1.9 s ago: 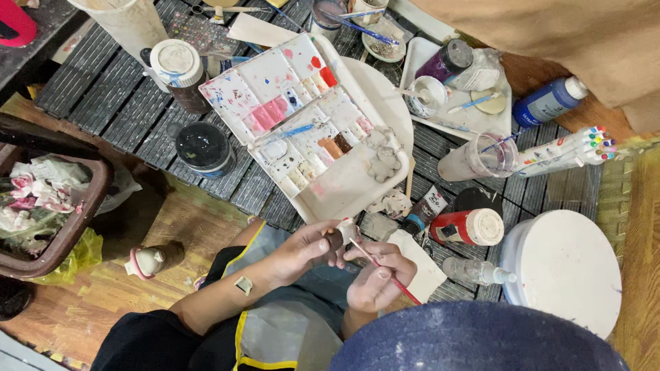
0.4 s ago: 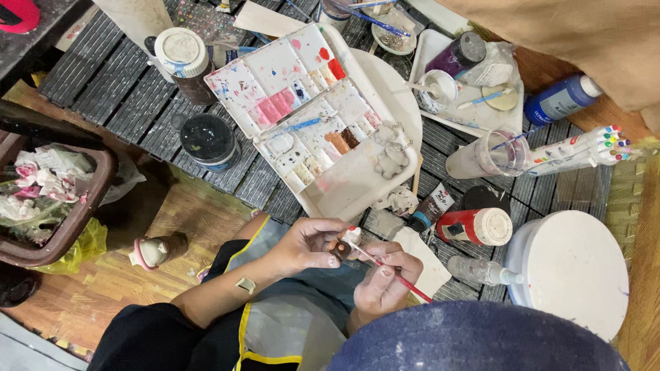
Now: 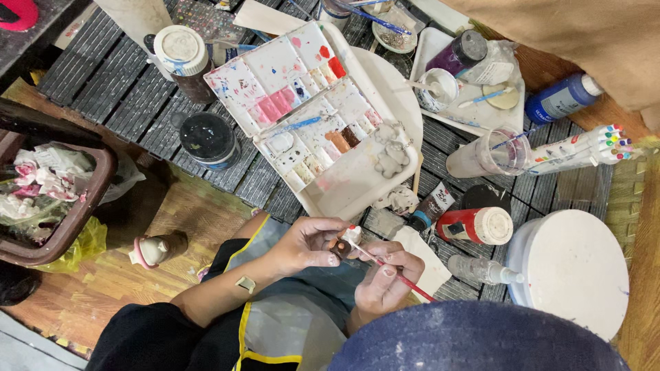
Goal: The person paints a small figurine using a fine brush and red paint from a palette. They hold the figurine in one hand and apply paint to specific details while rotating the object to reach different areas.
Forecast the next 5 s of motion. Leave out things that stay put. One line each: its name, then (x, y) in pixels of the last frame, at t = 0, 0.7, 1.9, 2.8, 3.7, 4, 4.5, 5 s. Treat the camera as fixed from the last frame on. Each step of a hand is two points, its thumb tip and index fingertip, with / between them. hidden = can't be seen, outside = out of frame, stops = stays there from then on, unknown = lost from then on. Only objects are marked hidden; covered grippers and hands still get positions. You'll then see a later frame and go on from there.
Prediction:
red-handled fine paintbrush: (392, 272) (396, 273) (437, 271) (436, 272) (444, 267) (440, 266) (445, 267) (445, 271)
left hand: (335, 263)/(350, 229) (335, 261)/(351, 229) (330, 243)/(345, 238) (333, 244)/(341, 241) (335, 247)/(352, 242) (335, 248)/(349, 244) (337, 253)/(355, 245) (339, 256)/(358, 244)
right hand: (391, 267)/(389, 254) (393, 266)/(390, 254) (387, 260)/(382, 246) (386, 258)/(382, 244) (399, 259)/(390, 246) (394, 259)/(385, 245) (395, 257)/(390, 244) (403, 258)/(397, 246)

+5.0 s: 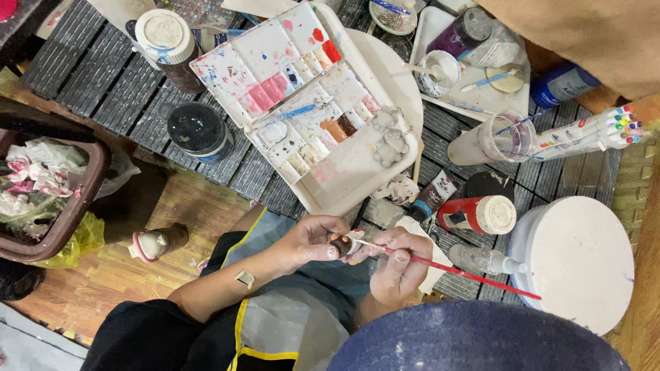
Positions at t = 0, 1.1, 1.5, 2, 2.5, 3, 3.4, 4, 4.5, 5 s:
small brown and white figurine: (348, 243) (345, 238) (340, 226) (339, 220) (340, 219) (341, 220) (340, 223) (267, 192) (265, 196) (288, 213)
red-handled fine paintbrush: (445, 268) (417, 271) (438, 270) (391, 266) (392, 264) (402, 264) (412, 260) (397, 171) (372, 162) (410, 204)
left hand: (336, 253)/(356, 239) (333, 248)/(355, 234) (321, 227)/(348, 230) (324, 220)/(349, 224) (327, 220)/(348, 225) (328, 221)/(349, 226) (325, 227)/(343, 226) (280, 213)/(261, 170) (272, 207)/(251, 177) (296, 235)/(280, 197)
right hand: (401, 255)/(396, 241) (396, 261)/(390, 246) (394, 257)/(388, 242) (371, 254)/(373, 241) (366, 248)/(370, 235) (379, 251)/(380, 236) (393, 247)/(395, 233) (350, 161)/(352, 156) (332, 157)/(338, 151) (363, 186)/(362, 182)

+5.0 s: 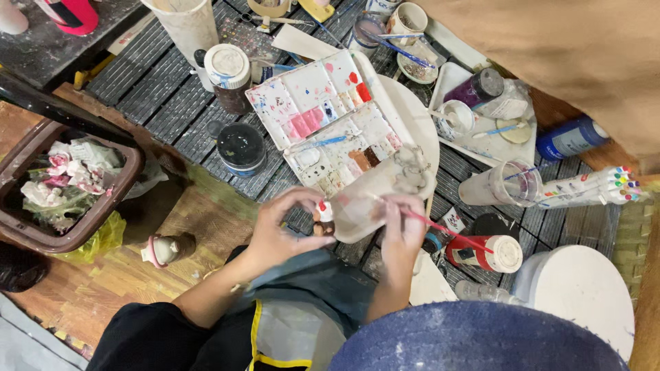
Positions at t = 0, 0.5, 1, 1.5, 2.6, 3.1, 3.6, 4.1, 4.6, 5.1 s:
small brown and white figurine: (324, 218) (360, 234) (362, 230) (363, 228) (363, 221) (362, 222) (361, 225) (361, 229) (360, 229) (355, 230)
red-handled fine paintbrush: (433, 224) (437, 282) (414, 275) (410, 272) (410, 271) (431, 272) (419, 266) (412, 268) (427, 276) (455, 272)
left hand: (328, 240)/(319, 203) (340, 230)/(373, 238) (344, 223)/(370, 240) (347, 221)/(370, 240) (347, 212)/(372, 235) (347, 215)/(370, 236) (349, 221)/(370, 231) (351, 225)/(367, 233) (352, 228)/(364, 233) (356, 246)/(354, 214)
right hand: (391, 203)/(389, 200) (417, 281)/(411, 265) (390, 263)/(394, 249) (381, 252)/(388, 244) (384, 249)/(389, 243) (392, 248)/(390, 241) (395, 248)/(392, 237) (393, 247)/(388, 240) (407, 259)/(395, 250) (435, 249)/(424, 243)

